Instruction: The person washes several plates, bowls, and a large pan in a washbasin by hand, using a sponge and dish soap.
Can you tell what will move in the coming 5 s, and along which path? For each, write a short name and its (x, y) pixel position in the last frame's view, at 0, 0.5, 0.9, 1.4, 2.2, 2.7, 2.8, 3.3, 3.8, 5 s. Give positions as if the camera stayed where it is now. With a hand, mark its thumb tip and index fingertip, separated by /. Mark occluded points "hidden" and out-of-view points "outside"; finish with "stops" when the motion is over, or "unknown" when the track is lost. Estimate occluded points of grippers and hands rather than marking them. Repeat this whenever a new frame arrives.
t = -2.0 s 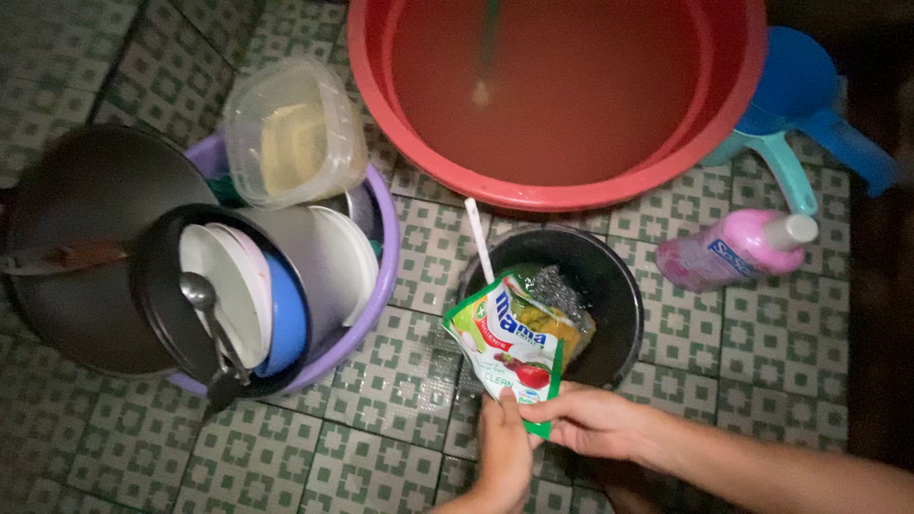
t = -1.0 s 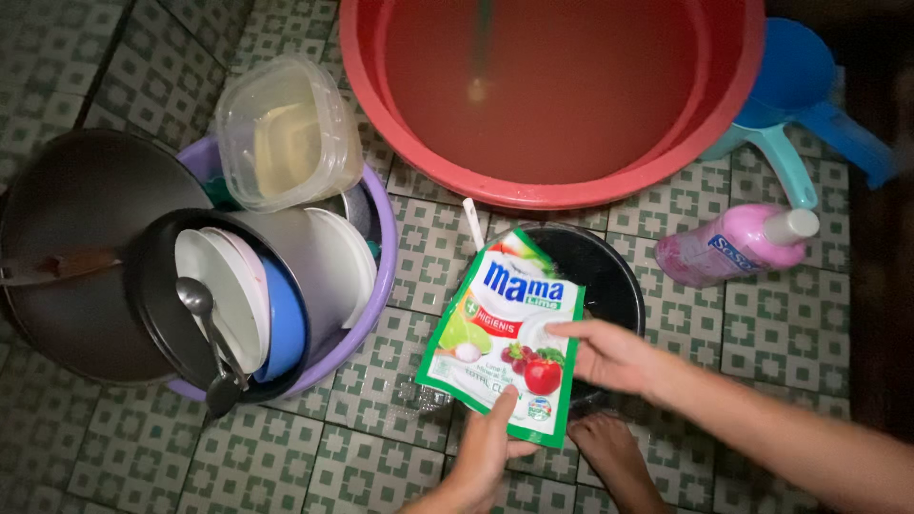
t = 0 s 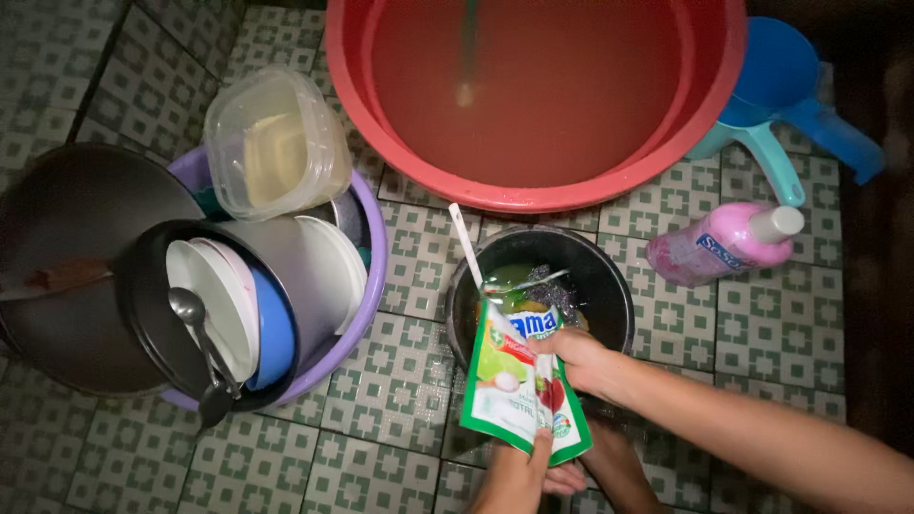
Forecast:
large Mama Lime soap pouch: (523, 380) (541, 379) (529, 378) (538, 392) (544, 383) (538, 376) (538, 371) (536, 334) (546, 345) (543, 370)
left hand: (545, 432)/(551, 415) (565, 437)/(554, 398) (500, 339)/(502, 341) (518, 355)/(526, 332) (489, 345)/(506, 353) (478, 335)/(493, 348) (479, 329)/(492, 330) (525, 391)/(527, 362) (542, 417)/(538, 397) (534, 438)/(536, 417)
right hand: (529, 341)/(518, 335) (548, 324)/(533, 332) (529, 345)/(517, 326) (520, 335)/(516, 332) (540, 328)/(528, 328) (553, 329)/(532, 343) (567, 371)/(537, 351) (580, 384)/(553, 353) (584, 388)/(561, 368) (554, 300)/(551, 313)

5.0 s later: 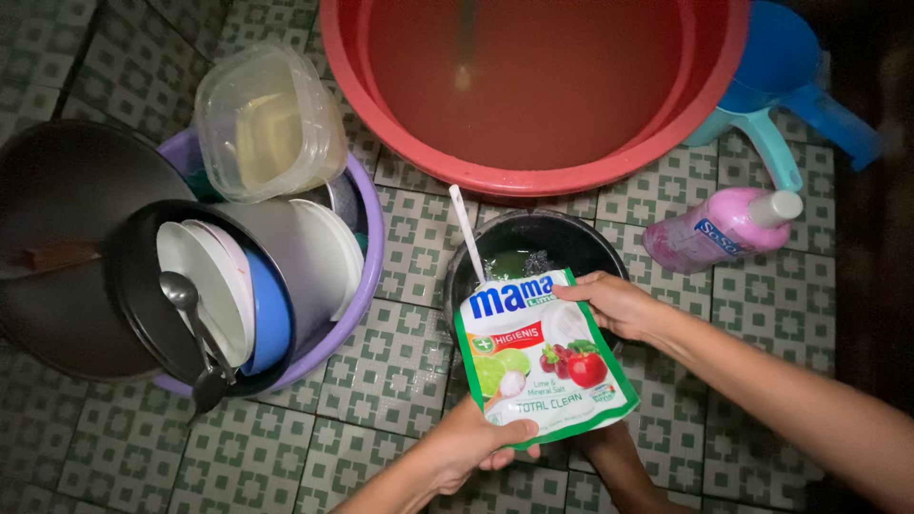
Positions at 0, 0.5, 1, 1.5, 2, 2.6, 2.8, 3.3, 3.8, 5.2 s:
large Mama Lime soap pouch: (543, 357) (590, 357) (726, 333) (683, 336) stops
yellow sponge: hidden hidden (539, 326) (539, 326) (530, 338) (531, 298) (504, 289) (518, 323) (511, 309) (523, 294)
white long-handled brush: (468, 240) (468, 240) (468, 240) (468, 240) (468, 240) (468, 240) (468, 240) (454, 307) (446, 263) (482, 289)
left hand: (533, 426)/(535, 405) (575, 490)/(574, 425) (495, 318)/(497, 305) (455, 308)/(457, 291) (461, 330)/(465, 309) (473, 339)/(470, 317) (475, 338)/(473, 317) (481, 291)/(473, 247) (469, 277)/(484, 247) (485, 306)/(500, 277)
right hand: (554, 290)/(551, 303) (619, 319)/(602, 311) (577, 424)/(571, 412) (679, 342)/(699, 332) (550, 329)/(515, 273) (552, 264)/(560, 259) (517, 289)/(521, 267) (521, 322)/(510, 314) (533, 321)/(521, 310) (527, 339)/(511, 285)

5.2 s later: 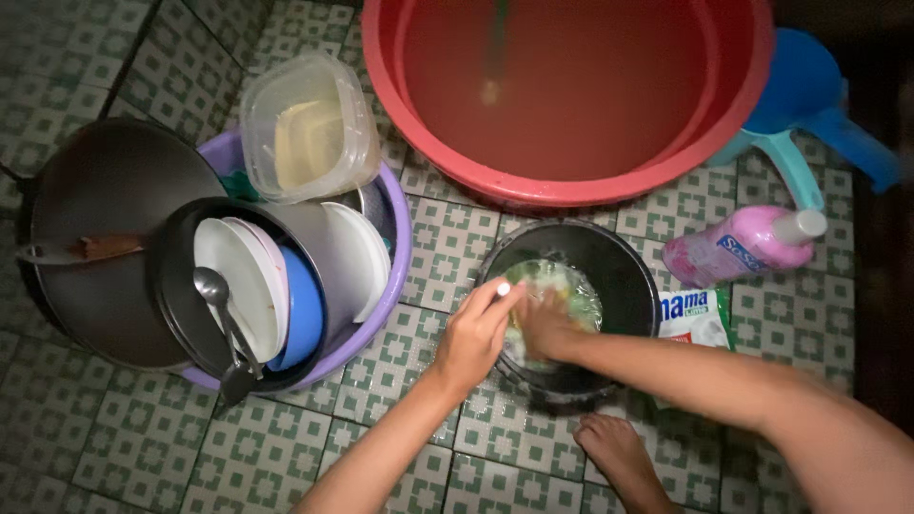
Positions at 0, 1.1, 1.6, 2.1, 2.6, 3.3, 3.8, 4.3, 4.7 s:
small green and orange Mama sachet: hidden (556, 288) (549, 282) (564, 289) (682, 320) (738, 344) stops
yellow sponge: (537, 304) (576, 270) (596, 296) (581, 283) stops
pink SoSoft bottle: (737, 247) (737, 247) (737, 247) (737, 247) (737, 247) (726, 243) (716, 244) (737, 257) (800, 322)
white bottle cap: (803, 226) (803, 226) (803, 226) (803, 226) (803, 226) (786, 218) (781, 233) (813, 252) outside
white long-handled brush: (504, 294) (500, 242) stops
left hand: (503, 312)/(520, 284) (493, 312)/(497, 253) (556, 349)/(556, 288) (530, 303)/(532, 285) (623, 287)/(592, 233) (577, 293)/(576, 264) (738, 302)/(686, 242) (789, 275)/(722, 232) (825, 368)/(787, 252)
right hand: (538, 350)/(523, 296) (558, 281)/(580, 275) (562, 273)/(556, 283) (603, 278)/(589, 233) (722, 310)/(716, 300) (741, 220)/(793, 200) (752, 221)/(789, 223) (768, 247)/(819, 237) outside

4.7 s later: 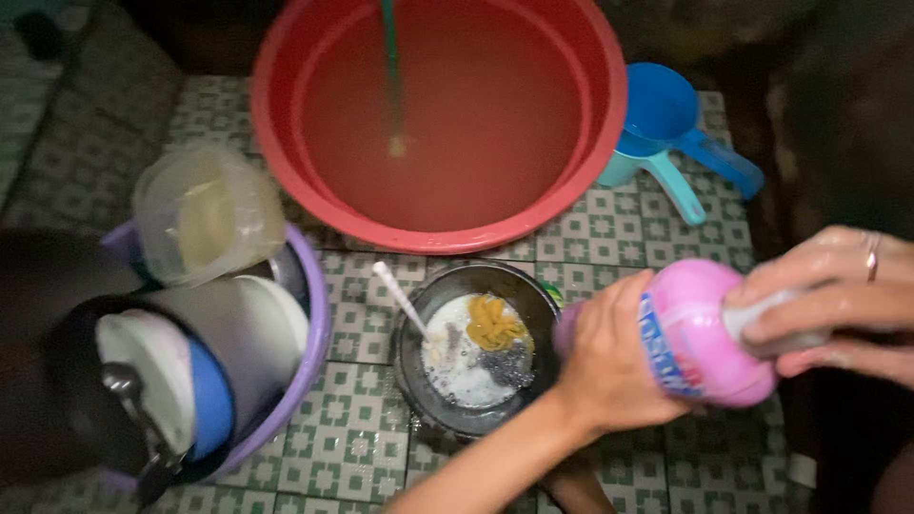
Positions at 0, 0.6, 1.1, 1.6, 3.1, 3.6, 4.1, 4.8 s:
pink SoSoft bottle: (671, 336) (342, 386) (346, 374) (351, 365) (394, 361) (599, 283) (659, 256) (645, 249)
white bottle cap: (778, 323) (564, 276) (537, 304) (540, 314) (490, 323) (781, 248) (726, 229) (677, 231)
blue water dipper: (658, 110) (658, 110) (658, 110) (658, 110) (658, 110) (658, 110) (658, 110) (688, 81)
left hand: (697, 377)/(637, 277) (363, 396)/(366, 337) (371, 373)/(378, 325) (380, 357)/(386, 312) (419, 376)/(391, 305) (616, 320)/(630, 217) (684, 271)/(652, 216) (627, 264)/(624, 229)
right hand: (775, 364)/(744, 326) (601, 301)/(570, 289) (568, 330)/(540, 316) (567, 343)/(542, 326) (468, 328)/(489, 319) (747, 226)/(736, 230) (775, 123)/(786, 113) (707, 155)/(723, 148)

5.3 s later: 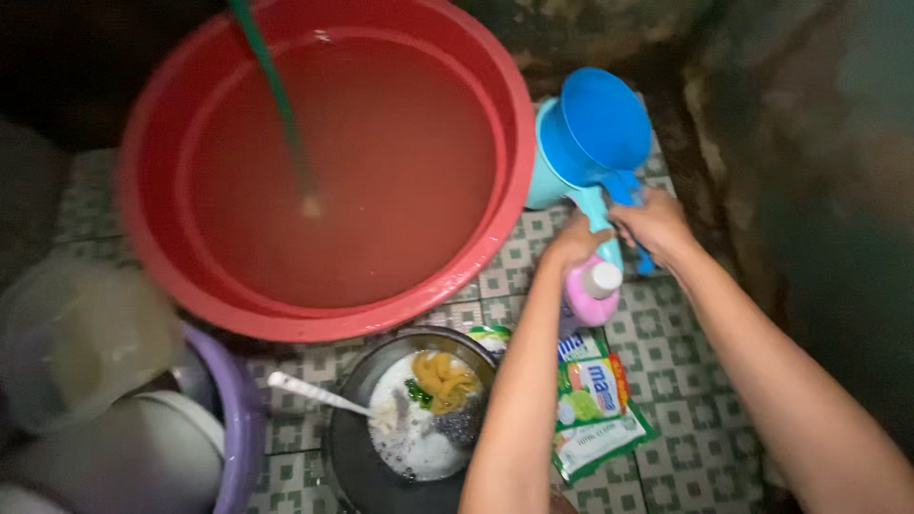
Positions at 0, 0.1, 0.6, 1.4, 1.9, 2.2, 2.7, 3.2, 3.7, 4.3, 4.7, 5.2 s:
yellow sponge: (443, 380) (443, 380) (443, 380) (443, 380) (443, 380) (443, 380) (434, 404) (419, 402) (438, 366) (396, 418) (414, 397) (403, 416)
blue water dipper: (597, 128) (590, 125) (488, 71) (393, 232) (399, 217) (384, 212) (359, 179) stops
white long-handled brush: (328, 398) (328, 398) (328, 398) (328, 398) (339, 384) (325, 406) (287, 449) outside stops
left hand: (615, 234)/(611, 214) (599, 234)/(584, 232) (561, 209)/(542, 202) (405, 353)/(413, 342) (403, 403)/(409, 387) (368, 453)/(374, 434) (340, 468)/(345, 449) (196, 495)/(200, 477) (309, 467)/(310, 448) outside outside outside
right hand: (610, 212)/(614, 216) (602, 204)/(611, 208) (535, 147)/(561, 117) (486, 296)/(480, 269) (475, 273)/(479, 273) (434, 333)/(451, 310) (423, 432)/(427, 408) (440, 434)/(395, 413) (429, 396)/(424, 357) (393, 435)/(383, 415) (415, 404)/(411, 391) (396, 434)/(397, 411)

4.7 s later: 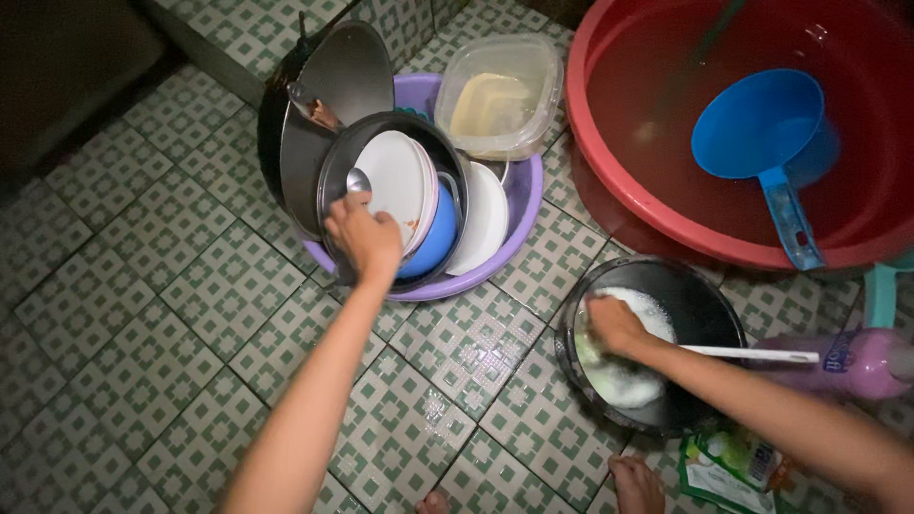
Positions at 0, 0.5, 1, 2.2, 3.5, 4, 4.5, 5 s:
yellow sponge: (597, 326) (596, 326) (604, 317) (751, 340) (620, 252) (597, 254) (576, 273) (569, 266)
metal spoon: (356, 194) (357, 199) (362, 164) (630, 274) (567, 269) (570, 274) (554, 284) (553, 273)
left hand: (378, 218)/(366, 199) (359, 223)/(358, 224) (352, 197)/(354, 191) (615, 293)/(616, 296) (560, 286)/(567, 319) (570, 298)/(580, 298) (557, 307)/(569, 316) (566, 313)/(560, 279)
right hand: (598, 330)/(599, 319) (585, 332)/(595, 319) (602, 335)/(596, 310) (783, 318)/(742, 312) (634, 214)/(607, 229) (586, 249)/(575, 239) (567, 268)/(567, 253) (556, 264)/(560, 245)

